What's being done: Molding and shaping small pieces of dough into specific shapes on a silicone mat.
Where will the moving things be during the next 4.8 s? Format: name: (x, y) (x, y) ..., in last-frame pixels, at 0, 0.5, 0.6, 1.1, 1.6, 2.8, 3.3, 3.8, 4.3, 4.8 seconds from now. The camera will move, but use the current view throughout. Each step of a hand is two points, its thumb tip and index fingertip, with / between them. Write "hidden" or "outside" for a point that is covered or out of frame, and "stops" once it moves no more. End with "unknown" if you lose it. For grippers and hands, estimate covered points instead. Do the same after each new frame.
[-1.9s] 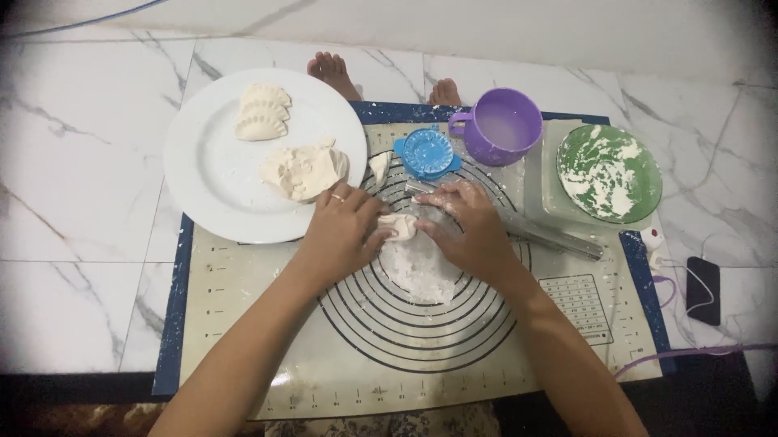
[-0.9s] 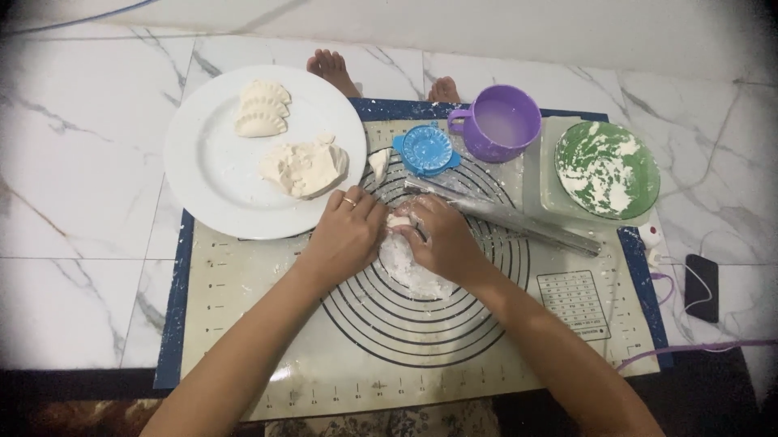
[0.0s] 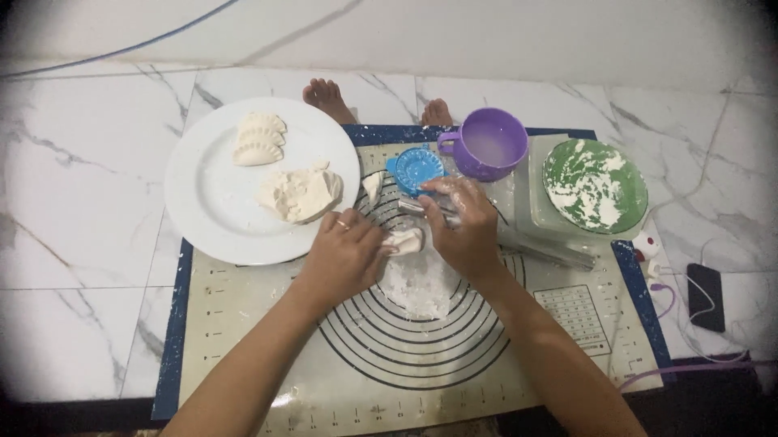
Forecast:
small rounded piece of white dough: (404, 242) (392, 244) (400, 244) (396, 224) (394, 216) (398, 226) (396, 227) (392, 234) stops
left hand: (393, 244)/(384, 236) (384, 257)/(381, 230) (385, 250)/(379, 236) (378, 227)/(380, 223) (380, 220)/(375, 217) (387, 231)/(382, 229) (375, 239)/(367, 215) (388, 263)/(379, 210) (382, 248)/(382, 221) (382, 243)/(377, 225)
right hand: (420, 196)/(426, 191) (401, 215)/(406, 194) (422, 196)/(426, 183) (421, 197)/(433, 193) (406, 227)/(410, 191) (392, 230)/(397, 218) (399, 258)/(401, 199) (396, 262)/(396, 214) (390, 253)/(397, 222) (394, 244)/(396, 223)

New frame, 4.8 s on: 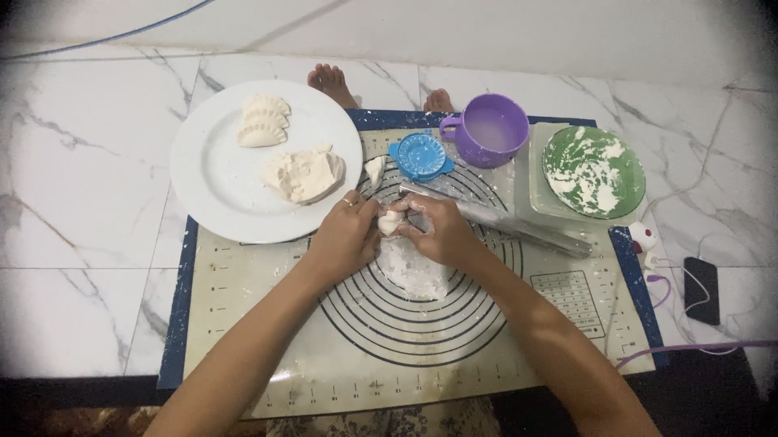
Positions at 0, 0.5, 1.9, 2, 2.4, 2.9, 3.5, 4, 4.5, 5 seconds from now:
left hand: (382, 232)/(377, 215) (377, 226)/(376, 217) (376, 220)/(377, 214) (376, 219)/(378, 215) (377, 219)/(379, 214) (378, 217)/(380, 212) (376, 223)/(381, 205) (386, 237)/(385, 201) (384, 246)/(381, 202) (389, 247)/(381, 206)
right hand: (394, 233)/(396, 212) (395, 228)/(397, 214) (394, 224)/(395, 208) (397, 224)/(395, 210) (396, 225)/(395, 210) (395, 221)/(398, 206) (399, 222)/(393, 209) (397, 211)/(399, 204) (389, 214)/(399, 203) (414, 186)/(416, 182)

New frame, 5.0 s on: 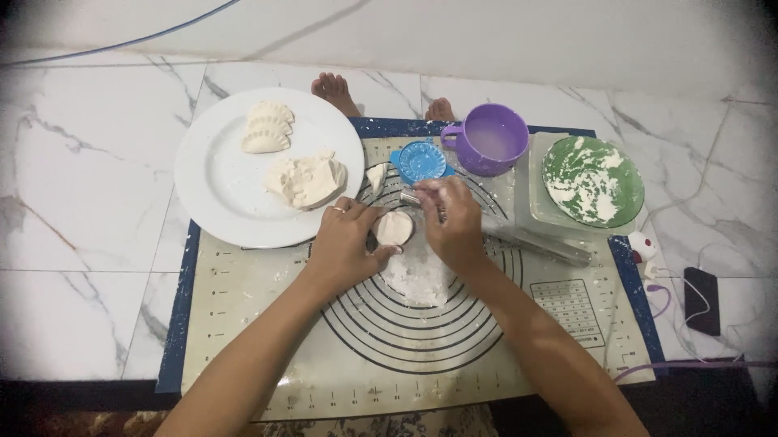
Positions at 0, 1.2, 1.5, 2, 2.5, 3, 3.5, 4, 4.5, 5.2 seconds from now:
right hand: (417, 192)/(419, 189) (399, 231)/(390, 197) (434, 194)/(409, 175) (395, 213)/(401, 187) (420, 194)/(421, 188) (441, 190)/(425, 213) (432, 191)/(428, 215) (436, 185)/(422, 211) (398, 226)/(400, 196) (387, 241)/(386, 214)

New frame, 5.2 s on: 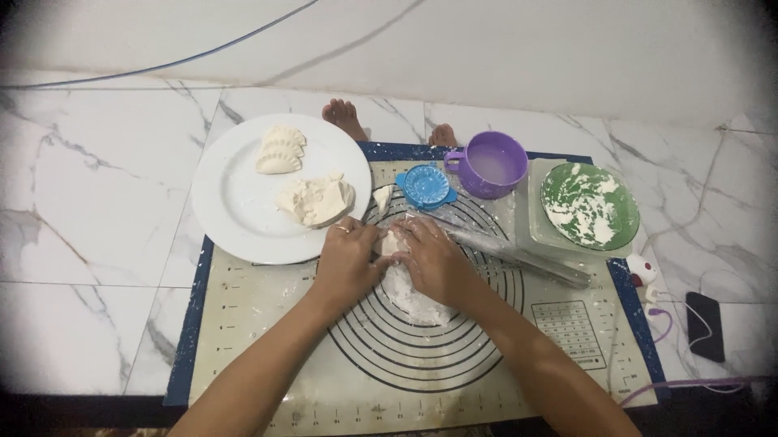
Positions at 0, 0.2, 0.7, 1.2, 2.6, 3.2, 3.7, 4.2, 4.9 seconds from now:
small rounded piece of white dough: (393, 244) (394, 243) (402, 244) (408, 238) (404, 240) (398, 244) (398, 236) (403, 247) (399, 248)
left hand: (392, 259)/(382, 233) (395, 257)/(387, 233) (392, 249)/(388, 236) (400, 239)/(399, 234) (400, 265)/(393, 229) (396, 261)/(385, 238) (397, 251)/(385, 229) (395, 266)/(398, 230) (397, 263)/(389, 240)
right hand: (393, 257)/(393, 231) (393, 254)/(394, 233) (396, 261)/(396, 222) (407, 258)/(407, 221) (400, 255)/(407, 229) (394, 251)/(395, 247) (400, 270)/(399, 214) (401, 272)/(405, 229) (401, 262)/(402, 238)

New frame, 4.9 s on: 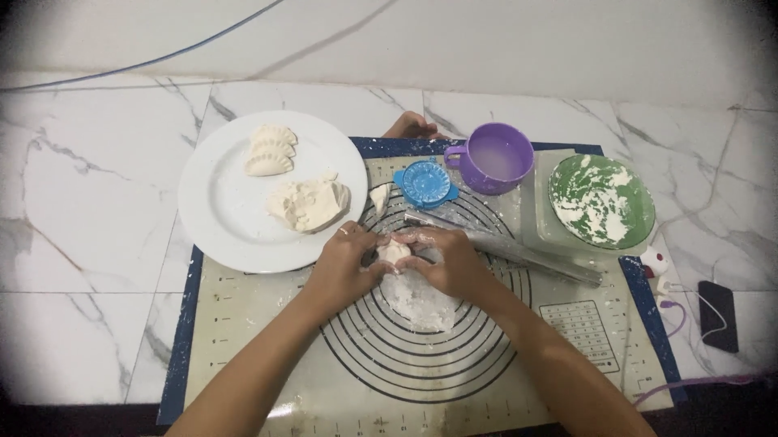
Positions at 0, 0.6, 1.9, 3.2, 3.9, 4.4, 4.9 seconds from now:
right hand: (395, 267)/(396, 242) (406, 259)/(399, 243) (421, 268)/(401, 228) (394, 266)/(401, 254) (400, 265)/(398, 242) (392, 272)/(390, 249) (387, 269)/(391, 255)

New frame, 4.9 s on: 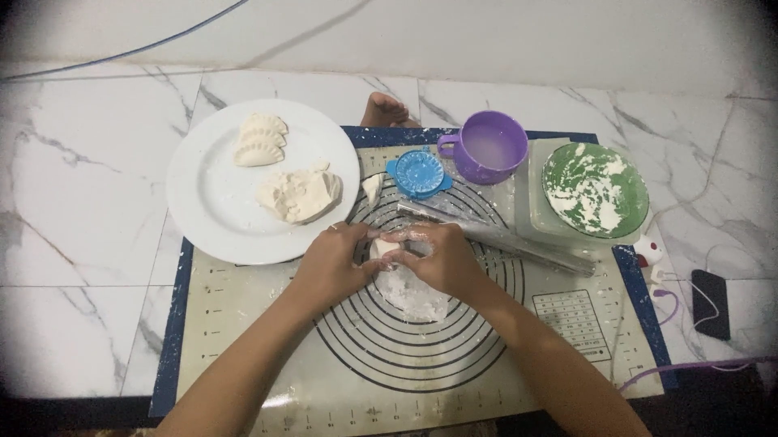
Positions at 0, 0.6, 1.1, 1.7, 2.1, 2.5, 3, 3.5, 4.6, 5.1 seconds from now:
small rounded piece of white dough: (385, 250) (391, 250) (387, 256) (385, 256) (399, 245) (395, 237) (387, 238) (390, 239) (395, 244) (390, 236)
left hand: (382, 263)/(374, 234) (395, 273)/(376, 216) (386, 274)/(372, 220) (384, 270)/(371, 222) (382, 246)/(372, 220) (386, 265)/(380, 220) (385, 249)/(383, 226) (381, 241)/(381, 229) (389, 260)/(388, 234) (385, 242)/(380, 229)
right hand: (384, 259)/(388, 245) (392, 267)/(393, 224) (385, 270)/(386, 249) (385, 254)/(386, 248) (403, 269)/(399, 234) (400, 255)/(401, 225) (396, 248)/(401, 234) (395, 238)/(400, 232) (397, 266)/(389, 222) (389, 252)/(393, 230)

